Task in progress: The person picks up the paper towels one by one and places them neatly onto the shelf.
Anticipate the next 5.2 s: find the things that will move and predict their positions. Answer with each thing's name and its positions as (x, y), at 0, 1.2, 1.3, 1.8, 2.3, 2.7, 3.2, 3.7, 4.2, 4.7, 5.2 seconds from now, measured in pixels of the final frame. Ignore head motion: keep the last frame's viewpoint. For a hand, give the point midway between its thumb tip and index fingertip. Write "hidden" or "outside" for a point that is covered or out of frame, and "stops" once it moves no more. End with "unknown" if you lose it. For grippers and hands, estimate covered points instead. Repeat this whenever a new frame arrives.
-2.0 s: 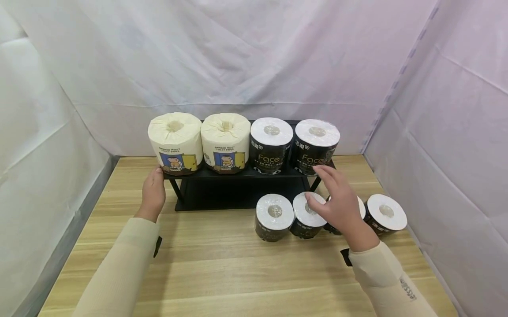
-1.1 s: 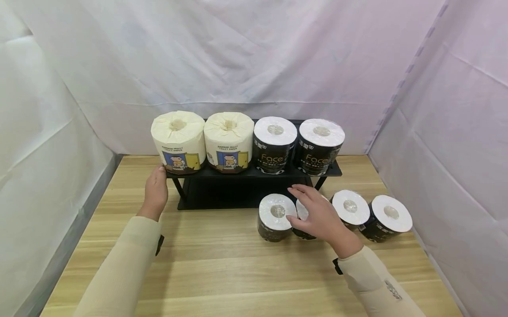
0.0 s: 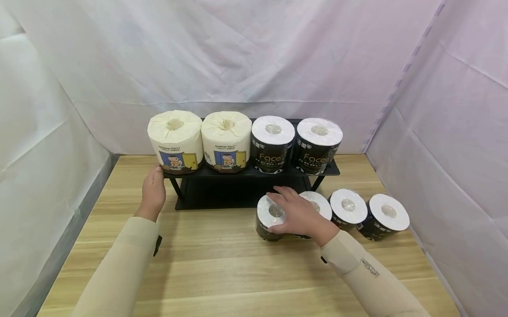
black-wrapped toilet paper roll: (273, 217) (273, 218) (273, 218) (273, 218) (272, 218) (272, 218) (271, 217) (270, 217) (264, 217) (253, 214) (240, 209)
right hand: (268, 212) (266, 213) (266, 213) (266, 213) (266, 212) (265, 212) (264, 212) (264, 212) (259, 212) (249, 210) (236, 205)

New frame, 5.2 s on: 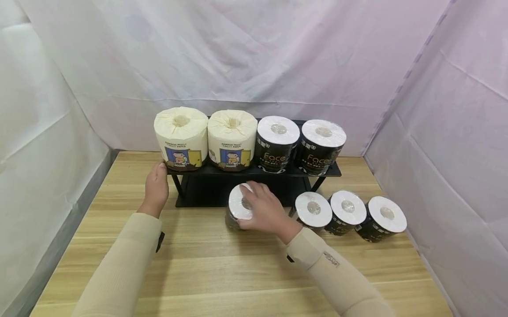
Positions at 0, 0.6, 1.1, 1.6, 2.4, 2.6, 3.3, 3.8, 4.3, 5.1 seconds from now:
black-wrapped toilet paper roll: (244, 208) (228, 203) (217, 201) (205, 200) (197, 197) (196, 197) (195, 194) (192, 194) stops
right hand: (238, 204) (222, 200) (210, 198) (198, 197) (190, 194) (189, 193) (187, 191) (183, 189) (182, 189) (180, 179)

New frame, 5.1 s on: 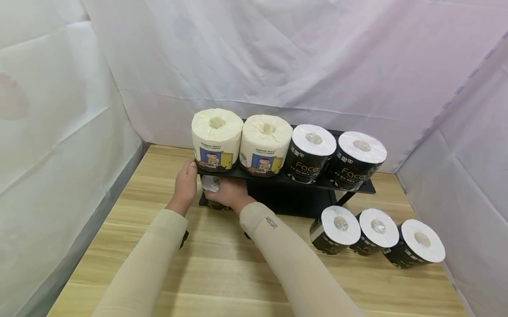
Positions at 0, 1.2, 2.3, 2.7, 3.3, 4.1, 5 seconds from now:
right hand: (207, 178) (208, 178) (221, 198) (237, 204) (270, 211) (313, 221) (344, 234)

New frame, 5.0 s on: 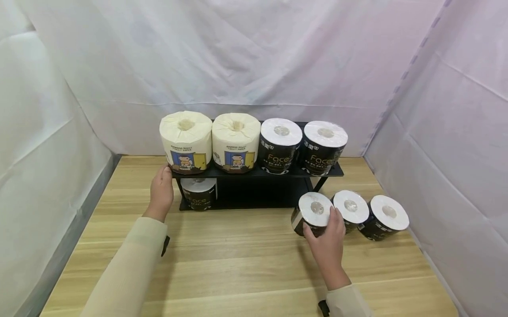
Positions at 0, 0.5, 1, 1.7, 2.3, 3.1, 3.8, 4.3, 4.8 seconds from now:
black-wrapped toilet paper roll: (313, 216) (314, 216) (314, 215) (313, 215) (313, 214) (308, 210) (289, 199) (278, 196) (267, 195)
right hand: (320, 218) (323, 220) (322, 218) (320, 217) (320, 215) (316, 212) (295, 198) (285, 194) (273, 192)

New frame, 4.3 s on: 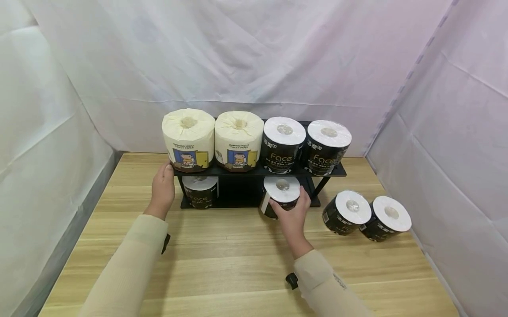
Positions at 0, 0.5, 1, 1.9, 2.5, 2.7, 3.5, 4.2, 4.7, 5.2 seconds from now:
black-wrapped toilet paper roll: (280, 195) (269, 194) (261, 192) (247, 189) (242, 189) (241, 189) (236, 189) stops
right hand: (287, 193) (275, 191) (266, 186) (248, 180) (242, 178) (242, 177) (238, 179) (237, 181) (238, 182) (243, 184)

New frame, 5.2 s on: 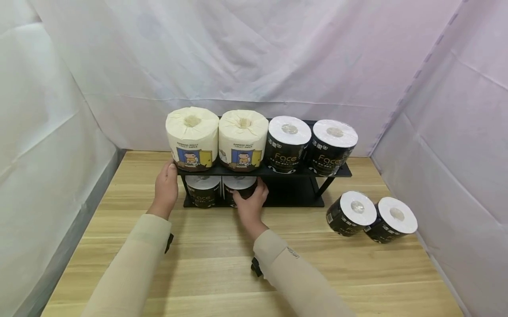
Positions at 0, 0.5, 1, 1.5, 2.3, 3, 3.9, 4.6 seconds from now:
right hand: (247, 183) (259, 186) (270, 191) (275, 198) (300, 205) (331, 212) (360, 216) (365, 218)

